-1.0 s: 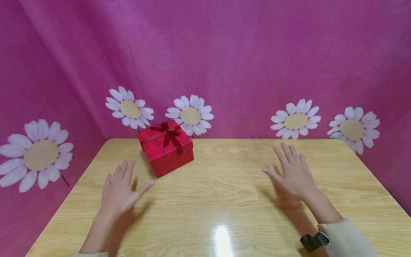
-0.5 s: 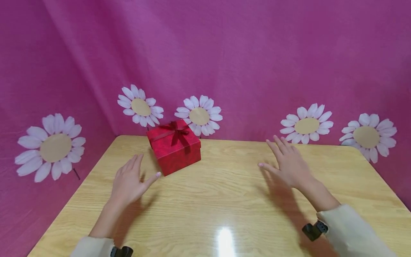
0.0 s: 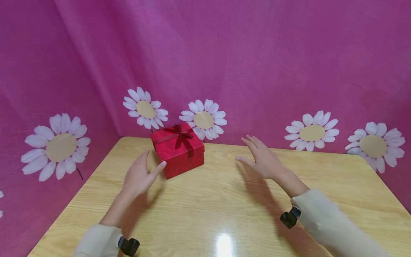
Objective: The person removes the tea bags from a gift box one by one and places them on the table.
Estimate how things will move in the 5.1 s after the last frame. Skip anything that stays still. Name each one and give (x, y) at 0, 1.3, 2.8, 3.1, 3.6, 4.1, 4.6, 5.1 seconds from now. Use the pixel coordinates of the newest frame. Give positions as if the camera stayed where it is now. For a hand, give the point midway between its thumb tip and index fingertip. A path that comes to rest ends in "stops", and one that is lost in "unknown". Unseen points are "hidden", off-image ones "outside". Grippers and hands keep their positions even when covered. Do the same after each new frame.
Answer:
red gift box base: (182, 163) (185, 166) (215, 190) (220, 198) (225, 209) (228, 221) (229, 223) (231, 224)
red box lid with ribbon bow: (177, 141) (181, 143) (217, 165) (222, 171) (226, 181) (230, 192) stops
left hand: (161, 154) (166, 152) (195, 169) (199, 175) (203, 184) (204, 195) (205, 198) (205, 185)
right hand: (240, 147) (209, 143) (242, 168) (248, 175) (254, 184) (258, 196) (259, 197) (258, 191)

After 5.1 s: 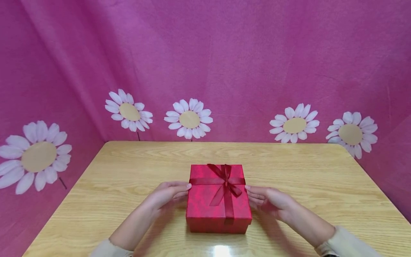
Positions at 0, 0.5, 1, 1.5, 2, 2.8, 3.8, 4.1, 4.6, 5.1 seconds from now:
red box lid with ribbon bow: (218, 191) (218, 191) (220, 191) (220, 191) (220, 191) (220, 190) (220, 186) (220, 185) (221, 181) (218, 171)
left hand: (193, 183) (194, 182) (195, 182) (195, 182) (195, 182) (195, 181) (195, 178) (195, 176) (195, 172) (193, 164)
right hand: (245, 186) (245, 184) (246, 184) (246, 183) (246, 183) (247, 183) (247, 180) (247, 178) (248, 175) (247, 166)

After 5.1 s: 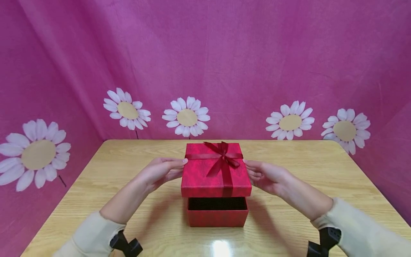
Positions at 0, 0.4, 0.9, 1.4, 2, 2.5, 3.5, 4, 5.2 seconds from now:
red box lid with ribbon bow: (215, 167) (205, 159) (183, 156) (149, 161) (121, 185) (121, 199) stops
left hand: (190, 161) (182, 152) (161, 151) (131, 155) (111, 179) (108, 191) (108, 187) (124, 169) (190, 171)
right hand: (243, 162) (233, 152) (212, 148) (184, 151) (157, 176) (150, 190) (148, 190) (159, 178) (216, 172)

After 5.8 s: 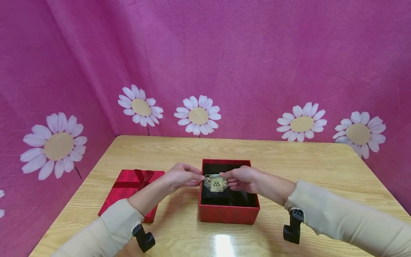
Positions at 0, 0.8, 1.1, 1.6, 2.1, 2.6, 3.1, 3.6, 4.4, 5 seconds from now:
black tea bag with yellow label: (216, 188) (214, 186) (211, 183) (208, 180) (214, 178) (221, 177) (236, 171) (250, 158) (266, 153) (263, 153)
right hand: (223, 175) (222, 170) (216, 167) (210, 174) (217, 169) (224, 169) (239, 163) (254, 152) (270, 148) unknown

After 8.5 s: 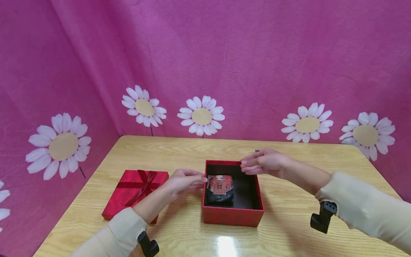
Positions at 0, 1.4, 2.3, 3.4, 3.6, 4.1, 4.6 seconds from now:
black tea bag with red label: (220, 189) (220, 189) (217, 186) (216, 184) (218, 186) (224, 185) (234, 180)
right hand: (244, 160) (226, 181) (218, 179) (216, 182) (219, 184) (226, 181) (235, 175)

